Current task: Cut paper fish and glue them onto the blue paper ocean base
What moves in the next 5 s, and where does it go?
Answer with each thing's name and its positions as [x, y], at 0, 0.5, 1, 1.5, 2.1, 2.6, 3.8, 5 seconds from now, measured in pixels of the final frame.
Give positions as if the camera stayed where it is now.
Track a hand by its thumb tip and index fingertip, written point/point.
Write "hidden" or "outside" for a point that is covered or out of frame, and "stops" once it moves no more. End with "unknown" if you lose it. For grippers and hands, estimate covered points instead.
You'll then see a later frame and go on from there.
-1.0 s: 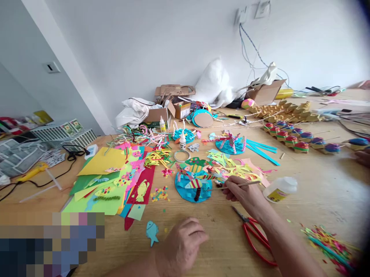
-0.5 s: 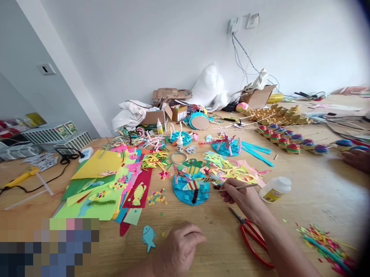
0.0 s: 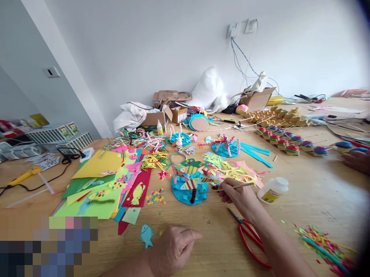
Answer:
thin wooden stick: [234, 187] [233, 187] [233, 187] [231, 188] [232, 186] [229, 184] [232, 182] [227, 177]
left hand: [191, 241]/[205, 241] [193, 245]/[205, 246] [189, 245]/[202, 246] [191, 249]/[205, 248] [194, 255]/[210, 258] [196, 259]/[212, 263] [195, 255]/[210, 259] outside

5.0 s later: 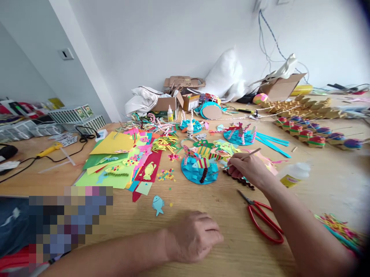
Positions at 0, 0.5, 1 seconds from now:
left hand: [212, 245]/[220, 244] [212, 244]/[222, 246] [216, 250]/[224, 253]

